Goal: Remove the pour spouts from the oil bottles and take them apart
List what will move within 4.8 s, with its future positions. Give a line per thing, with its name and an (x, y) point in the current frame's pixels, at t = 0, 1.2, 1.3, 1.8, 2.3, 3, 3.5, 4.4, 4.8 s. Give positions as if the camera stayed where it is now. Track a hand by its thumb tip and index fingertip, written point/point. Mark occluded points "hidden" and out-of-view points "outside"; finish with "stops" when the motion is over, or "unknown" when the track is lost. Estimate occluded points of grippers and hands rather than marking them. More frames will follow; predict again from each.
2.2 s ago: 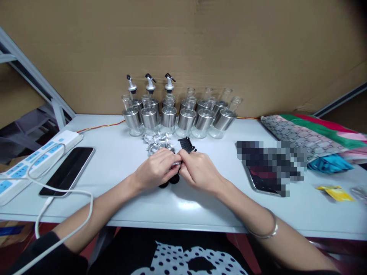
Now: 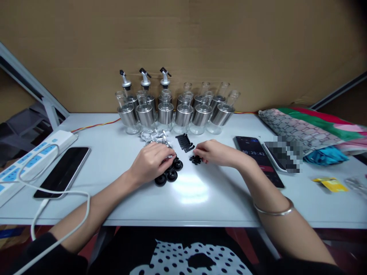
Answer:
right hand: (194, 151)/(200, 160) (190, 154)/(192, 159) (190, 154)/(192, 160) (194, 156)/(195, 162) (203, 169)/(195, 160) (201, 168)/(189, 161) (197, 166)/(190, 162) (195, 167)/(190, 168) (202, 158)/(196, 159)

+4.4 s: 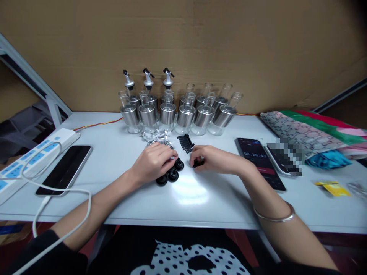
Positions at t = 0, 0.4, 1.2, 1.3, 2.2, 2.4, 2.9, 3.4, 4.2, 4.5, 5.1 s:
silver pour spout body: (173, 157) (173, 158) (173, 158) (173, 158) (173, 158) (173, 158) (173, 158) (170, 157) (178, 156) (179, 159) (175, 166)
left hand: (176, 156)/(175, 159) (175, 156)/(175, 159) (176, 156)/(176, 159) (176, 156)/(176, 159) (176, 156)/(175, 159) (176, 156)/(176, 159) (177, 157)/(176, 159) (178, 160)/(175, 157) (183, 168)/(178, 151) (181, 164)/(185, 153) (182, 167)/(180, 161)
right hand: (197, 168)/(192, 169) (203, 159)/(198, 160) (194, 160)/(192, 165) (195, 159)/(192, 165) (194, 162)/(193, 168) (194, 161)/(195, 167) (195, 156)/(193, 163) (186, 159)/(185, 159) (184, 163)/(183, 160) (184, 163)/(184, 164) (185, 166)/(186, 169)

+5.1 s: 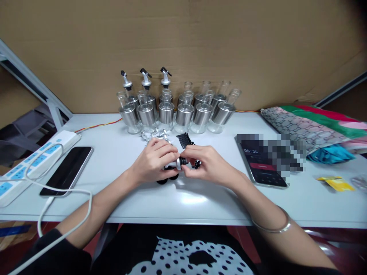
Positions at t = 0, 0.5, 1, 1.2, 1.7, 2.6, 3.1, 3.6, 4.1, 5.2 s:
silver pour spout body: (174, 164) (168, 166) (165, 163) (170, 161) (177, 156) (174, 157) (173, 155) (175, 156) (176, 163) (170, 157)
black ribbed rubber stopper: (183, 161) (179, 164) (177, 164) (181, 159) (184, 153) (183, 158) (179, 157) (182, 156) (185, 160) (177, 160)
left hand: (181, 166)/(179, 160) (175, 171)/(171, 164) (174, 174)/(168, 161) (179, 169)/(174, 157) (181, 161)/(185, 147) (183, 168)/(183, 153) (182, 168)/(179, 152) (179, 160)/(184, 150) (182, 168)/(185, 156) (178, 172)/(174, 156)
right hand: (184, 165)/(185, 167) (177, 168)/(181, 171) (176, 167)/(178, 166) (181, 163)/(181, 160) (181, 158)/(183, 153) (182, 161)/(186, 167) (183, 164)/(180, 171) (181, 156)/(184, 154) (181, 164)/(190, 160) (178, 165)/(181, 171)

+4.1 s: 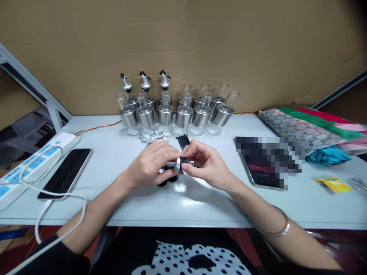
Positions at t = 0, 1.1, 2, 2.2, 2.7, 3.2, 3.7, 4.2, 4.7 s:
silver pour spout body: (175, 165) (169, 160) (173, 160) (173, 159) (169, 161) (167, 159) (166, 156) (165, 156) (166, 160)
black ribbed rubber stopper: (183, 162) (176, 162) (181, 162) (181, 159) (179, 161) stops
left hand: (181, 171)/(183, 158) (177, 174)/(173, 158) (180, 171)/(179, 154) (181, 168)/(177, 154) (175, 167)/(171, 158) (175, 166)/(170, 156) (177, 163)/(170, 156) (176, 162)/(171, 154) (175, 168)/(171, 157)
right hand: (180, 167)/(189, 162) (177, 167)/(181, 174) (179, 158)/(180, 156) (180, 158)/(181, 155) (177, 164)/(179, 158) (178, 165)/(179, 159) (181, 164)/(179, 163) (181, 164)/(180, 156) (178, 164)/(180, 160)

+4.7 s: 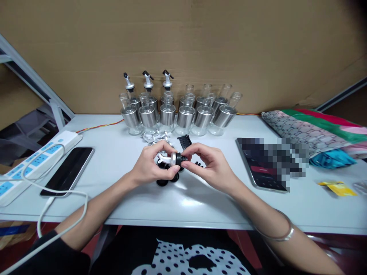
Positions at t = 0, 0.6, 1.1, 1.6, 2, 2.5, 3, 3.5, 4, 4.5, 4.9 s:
silver pour spout body: (169, 160) (167, 156) (170, 155) (170, 154) (168, 151) (155, 137) hidden hidden hidden hidden hidden
black ribbed rubber stopper: (180, 159) (179, 156) (180, 155) (181, 154) (181, 155) (184, 148) (186, 172) (183, 176) stops
black ribbed rubber stopper: hidden hidden hidden hidden hidden (173, 158) (173, 158) (174, 158) (171, 151) (169, 156) (174, 157)
left hand: (177, 168)/(173, 157) (177, 161)/(174, 155) (177, 161)/(177, 152) (177, 158)/(178, 150) (178, 154)/(177, 149) (160, 141)/(161, 131) (165, 146)/(165, 135) (176, 160)/(179, 154) (171, 152)/(176, 148) (172, 156)/(177, 155) (172, 156)/(177, 155)
right hand: (180, 163)/(183, 160) (184, 163)/(182, 163) (182, 159)/(183, 156) (181, 161)/(184, 158) (184, 159)/(182, 163) (190, 153)/(180, 151) (193, 176)/(183, 175) (190, 179)/(185, 177) (188, 178)/(185, 177) (185, 179)/(180, 167) (184, 177)/(177, 167)

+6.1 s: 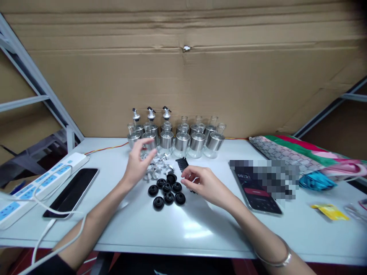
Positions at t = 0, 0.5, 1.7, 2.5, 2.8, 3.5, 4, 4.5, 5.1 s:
glass oil bottle with steel sleeve: (139, 131) (139, 132) (151, 157) (148, 156) (143, 160) (125, 170) (129, 177) (126, 149) (133, 144)
silver pour spout with black lever and stopper: (136, 116) (137, 116) (186, 177) (183, 178) (181, 185) (171, 187) (168, 182) (186, 173) (182, 178)
left hand: (154, 149)/(154, 142) (136, 117)/(137, 116) (174, 166)/(178, 174) (173, 172)/(170, 177) (169, 176)/(168, 182) (162, 194)/(156, 193) (163, 199)/(156, 191) (142, 135)/(133, 136) (138, 125)/(132, 129)
right hand: (183, 180)/(183, 183) (186, 175)/(186, 178) (184, 173)/(188, 191) (180, 184)/(186, 196) (180, 193)/(190, 202) (175, 194)/(177, 199) (176, 186)/(177, 192) (191, 175)/(185, 177) (187, 179)/(182, 181)

